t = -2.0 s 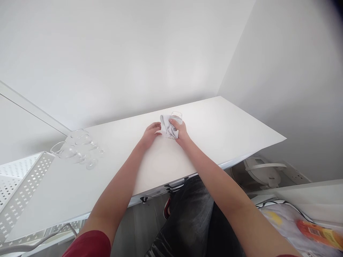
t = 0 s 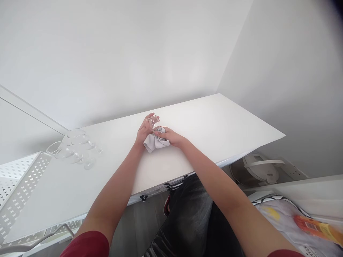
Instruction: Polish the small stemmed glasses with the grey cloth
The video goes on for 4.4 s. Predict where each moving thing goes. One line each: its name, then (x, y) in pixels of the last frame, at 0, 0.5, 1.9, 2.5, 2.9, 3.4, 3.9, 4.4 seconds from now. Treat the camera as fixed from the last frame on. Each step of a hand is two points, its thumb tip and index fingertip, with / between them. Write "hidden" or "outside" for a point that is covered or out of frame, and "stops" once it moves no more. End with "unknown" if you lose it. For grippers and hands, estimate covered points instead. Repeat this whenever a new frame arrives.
grey cloth: (155, 142) (158, 137) (157, 137) (172, 122) (164, 122) (167, 125) (165, 128) (160, 129)
small stemmed glass: (154, 125) (155, 124) (152, 122) (146, 119) (149, 122) (150, 124) (148, 121) (145, 121)
left hand: (149, 120)/(154, 114) (155, 123)/(155, 115) (152, 124)/(155, 118) (151, 125)/(144, 115) (156, 128)/(146, 117) (159, 131)/(149, 119) (154, 127)/(147, 117) (147, 122)/(144, 117)
right hand: (154, 132)/(155, 134) (157, 127)/(157, 131) (155, 129)/(157, 133) (175, 115)/(173, 118) (163, 120)/(164, 121) (164, 123)/(167, 121) (162, 122)/(162, 121) (162, 119)/(159, 121)

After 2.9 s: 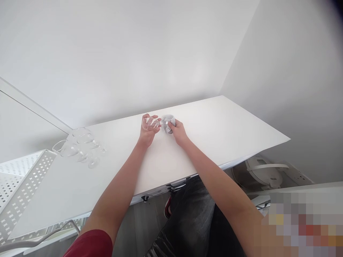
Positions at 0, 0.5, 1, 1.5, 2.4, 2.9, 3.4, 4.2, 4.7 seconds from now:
grey cloth: (168, 123) (171, 126) (169, 129) (164, 129) (168, 128) (170, 130) (169, 134) (162, 137) (162, 136)
left hand: (160, 129)/(151, 118) (163, 132)/(153, 119) (159, 128)/(151, 117) (152, 122)/(148, 117) (165, 131)/(156, 119) (164, 130)/(155, 117) (156, 122)/(151, 114) (162, 125)/(155, 115) (162, 125)/(155, 117)
right hand: (167, 121)/(167, 122) (168, 124)/(171, 122) (166, 123)/(166, 122) (166, 120)/(163, 122) (167, 124)/(167, 124) (166, 127)/(169, 125) (167, 124)/(171, 129) (161, 136)/(158, 137) (162, 136)/(160, 136)

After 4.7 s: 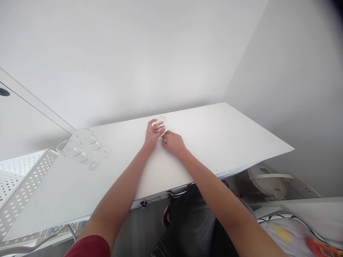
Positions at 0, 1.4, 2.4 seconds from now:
grey cloth: (165, 141) (185, 141) hidden
small stemmed glass: (161, 126) (203, 116) (203, 116)
left hand: (166, 129)/(158, 121) (152, 122)/(153, 131) (145, 126)/(144, 131)
right hand: (165, 140)/(163, 140) (188, 133)/(195, 125) (107, 147)/(104, 145)

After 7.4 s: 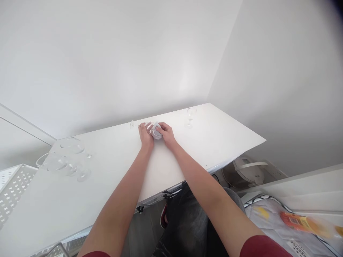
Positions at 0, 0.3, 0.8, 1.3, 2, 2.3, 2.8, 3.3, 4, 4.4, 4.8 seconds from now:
grey cloth: (156, 131) (150, 129) (149, 131) (151, 128) (148, 130) (152, 129) (151, 129) (154, 128) (173, 125) (169, 116) (162, 120)
small stemmed glass: (146, 128) (143, 129) (143, 127) (144, 125) (141, 125) (145, 126) (144, 126) (146, 124) (168, 130) (155, 125) (154, 125)
left hand: (141, 123)/(145, 124) (140, 125)/(143, 126) (140, 122)/(143, 123) (141, 122)/(144, 123) (138, 123)/(143, 121) (144, 123)/(145, 120) (145, 123)/(146, 122) (146, 124)/(146, 120) (157, 133)/(162, 129) (156, 128)/(161, 128) (155, 127)/(161, 133)
right hand: (156, 128)/(156, 127) (150, 136)/(152, 128) (149, 137)/(151, 122) (154, 129)/(154, 121) (149, 133)/(150, 121) (154, 130)/(153, 124) (153, 131)/(152, 123) (156, 130)/(153, 123) (174, 121)/(173, 122) (173, 119)/(172, 119) (169, 117)/(162, 120)

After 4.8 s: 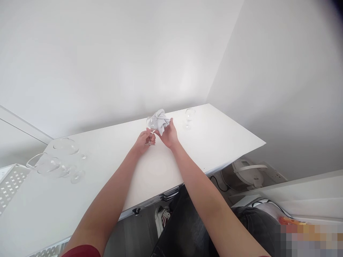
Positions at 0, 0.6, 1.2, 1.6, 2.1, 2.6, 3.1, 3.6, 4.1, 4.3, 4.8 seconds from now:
grey cloth: (160, 121) (160, 124) (152, 124) (165, 124) (151, 124) (166, 128) (153, 129) (151, 133) (150, 135) stops
small stemmed glass: (152, 126) (154, 127) (152, 130) (161, 132) (151, 129) (162, 131) (150, 125) (147, 125) stops
left hand: (152, 128)/(158, 134) (151, 128)/(157, 139) (156, 132)/(153, 140) (160, 138)/(155, 140) (153, 130)/(151, 136) (163, 138)/(157, 141) (152, 129)/(149, 128) (147, 126)/(148, 122) (138, 124)/(145, 121) (136, 124)/(145, 121) (139, 123)/(147, 121)
right hand: (167, 118)/(159, 121) (168, 117)/(156, 123) (151, 132)/(147, 122) (161, 125)/(159, 124) (151, 129)/(148, 121) (167, 120)/(160, 123) (157, 124)/(151, 122) (150, 132)/(151, 133) (147, 133)/(149, 136) (146, 135)/(147, 137) (148, 132)/(149, 136)

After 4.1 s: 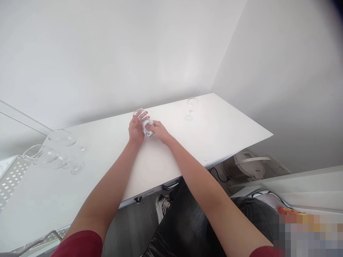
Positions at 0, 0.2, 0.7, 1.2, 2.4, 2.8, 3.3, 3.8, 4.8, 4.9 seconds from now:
small stemmed glass: (141, 118) (140, 119) (142, 117) (142, 117) (141, 117) (142, 117) (142, 117) (142, 118) (135, 115) (135, 116)
left hand: (134, 114)/(143, 112) (133, 114)/(142, 112) (136, 114)/(145, 112) (136, 114)/(145, 112) (135, 114)/(144, 111) (135, 114)/(144, 112) (135, 113)/(145, 112) (136, 113)/(146, 112) (143, 117)/(137, 111) (146, 118)/(139, 113)
right hand: (145, 125)/(147, 128) (143, 127)/(145, 129) (146, 124)/(147, 128) (145, 125)/(146, 128) (144, 124)/(147, 127) (145, 124)/(147, 127) (144, 124)/(148, 127) (145, 122)/(147, 127) (149, 121)/(151, 121) (150, 120)/(152, 120)

